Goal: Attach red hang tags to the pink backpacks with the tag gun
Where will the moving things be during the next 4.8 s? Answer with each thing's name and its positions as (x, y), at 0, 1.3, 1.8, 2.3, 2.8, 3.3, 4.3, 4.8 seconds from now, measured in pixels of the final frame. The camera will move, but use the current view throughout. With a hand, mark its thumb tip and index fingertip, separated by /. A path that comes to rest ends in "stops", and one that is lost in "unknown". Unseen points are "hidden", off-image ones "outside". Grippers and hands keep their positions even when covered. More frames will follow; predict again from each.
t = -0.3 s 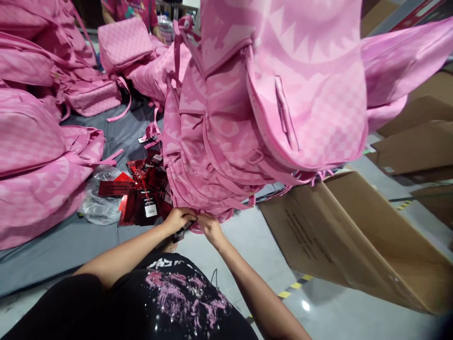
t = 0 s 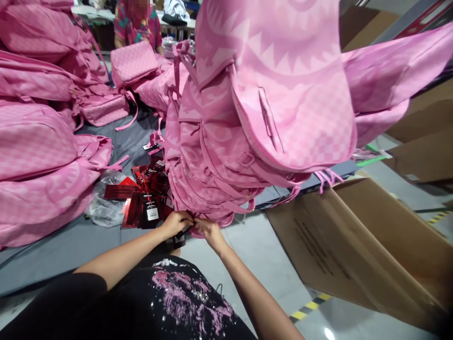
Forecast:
black hang tag with white barcode label: (179, 239) hidden (180, 241) (178, 244) (179, 242) (178, 242) (178, 239) (174, 230)
left hand: (191, 222)/(193, 223) (193, 226)/(194, 225) (191, 226)/(192, 224) (189, 227)/(193, 224) (188, 225)/(190, 225) (188, 225)/(191, 225) (182, 219)/(181, 211) (145, 183)/(142, 179)
right hand: (202, 226)/(192, 222) (196, 220)/(196, 226) (194, 218)/(197, 222) (195, 220)/(197, 222) (195, 221)/(194, 222) (195, 222)/(194, 223) (192, 220)/(189, 220) (154, 185)/(146, 182)

